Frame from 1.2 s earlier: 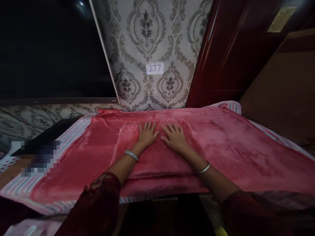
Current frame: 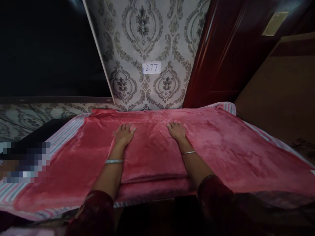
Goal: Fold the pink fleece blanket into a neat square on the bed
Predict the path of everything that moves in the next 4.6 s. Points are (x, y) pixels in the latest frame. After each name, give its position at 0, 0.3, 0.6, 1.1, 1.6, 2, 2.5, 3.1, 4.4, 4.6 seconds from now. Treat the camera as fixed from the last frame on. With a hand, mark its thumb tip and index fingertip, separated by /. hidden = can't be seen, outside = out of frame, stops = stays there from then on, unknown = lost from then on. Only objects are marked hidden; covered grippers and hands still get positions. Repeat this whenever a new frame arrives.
right hand: (168, 125)/(169, 124) (168, 125)/(169, 124) (168, 125)/(169, 124) (168, 125)/(169, 124) (168, 125)/(169, 124) (169, 125)/(169, 124) (169, 125)/(169, 124) (169, 125)/(169, 123) (182, 169)/(179, 155) (189, 174)/(187, 158)

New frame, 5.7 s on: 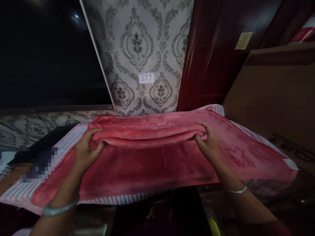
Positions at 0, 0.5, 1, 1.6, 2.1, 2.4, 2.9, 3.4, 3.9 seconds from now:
folded pink fleece blanket: (149, 134) (153, 154) (153, 159) (154, 155) (153, 153) (154, 157) (154, 156) stops
right hand: (197, 134)/(195, 123) (179, 121)/(177, 123) (173, 127)/(175, 129) (175, 127)/(177, 129) (172, 126)/(175, 128) (178, 125)/(179, 128) (174, 125)/(176, 127) (181, 140)/(180, 140) (182, 145)/(182, 139)

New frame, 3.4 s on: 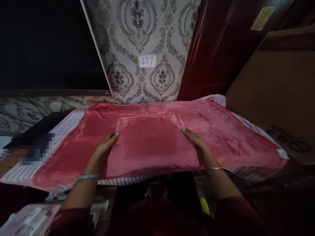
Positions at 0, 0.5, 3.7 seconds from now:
folded pink fleece blanket: (152, 141) (152, 141) (149, 132)
left hand: (120, 131)/(119, 135) (122, 137)/(118, 136) (115, 150)/(113, 153)
right hand: (181, 128)/(179, 129) (181, 133)/(181, 128) (188, 145)/(190, 145)

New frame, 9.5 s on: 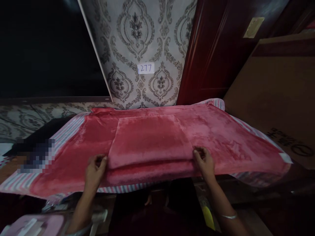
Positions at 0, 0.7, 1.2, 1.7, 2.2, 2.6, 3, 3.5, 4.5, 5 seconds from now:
left hand: (108, 155)/(107, 157) (152, 151)/(148, 139) (152, 150)/(147, 138) (142, 126)/(140, 121) (141, 127)/(139, 121) (139, 126)/(136, 120) (137, 124)/(135, 120) (137, 124)/(134, 120) (146, 128)/(147, 122) (144, 127)/(144, 121)
right hand: (193, 149)/(193, 148) (156, 148)/(156, 138) (156, 148)/(156, 138) (157, 121)/(157, 117) (159, 123)/(160, 119) (163, 120)/(164, 118) (165, 120)/(167, 117) (168, 120)/(170, 119) (151, 126)/(151, 121) (162, 123)/(165, 119)

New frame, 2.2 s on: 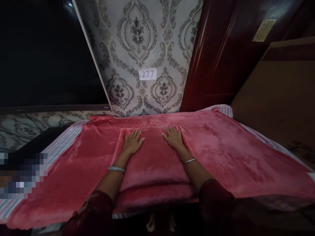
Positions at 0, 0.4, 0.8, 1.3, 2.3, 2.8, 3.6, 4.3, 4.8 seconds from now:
left hand: (143, 138)/(141, 131) (141, 137)/(138, 130) (139, 135)/(136, 130) (138, 135)/(135, 130) (148, 139)/(149, 132) (147, 138)/(146, 131) (130, 135)/(124, 131) (127, 134)/(124, 134) unknown
right hand: (163, 134)/(164, 128) (168, 131)/(169, 127) (170, 130)/(171, 127) (173, 130)/(175, 128) (155, 137)/(154, 131) (167, 134)/(169, 129) (170, 132)/(172, 128) (178, 130)/(181, 130) (178, 131)/(182, 128)

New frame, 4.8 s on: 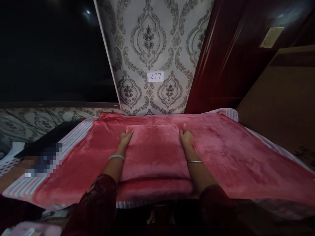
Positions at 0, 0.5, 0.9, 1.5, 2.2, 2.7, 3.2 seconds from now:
folded pink fleece blanket: (155, 151) (157, 149) (160, 118) (162, 149) stops

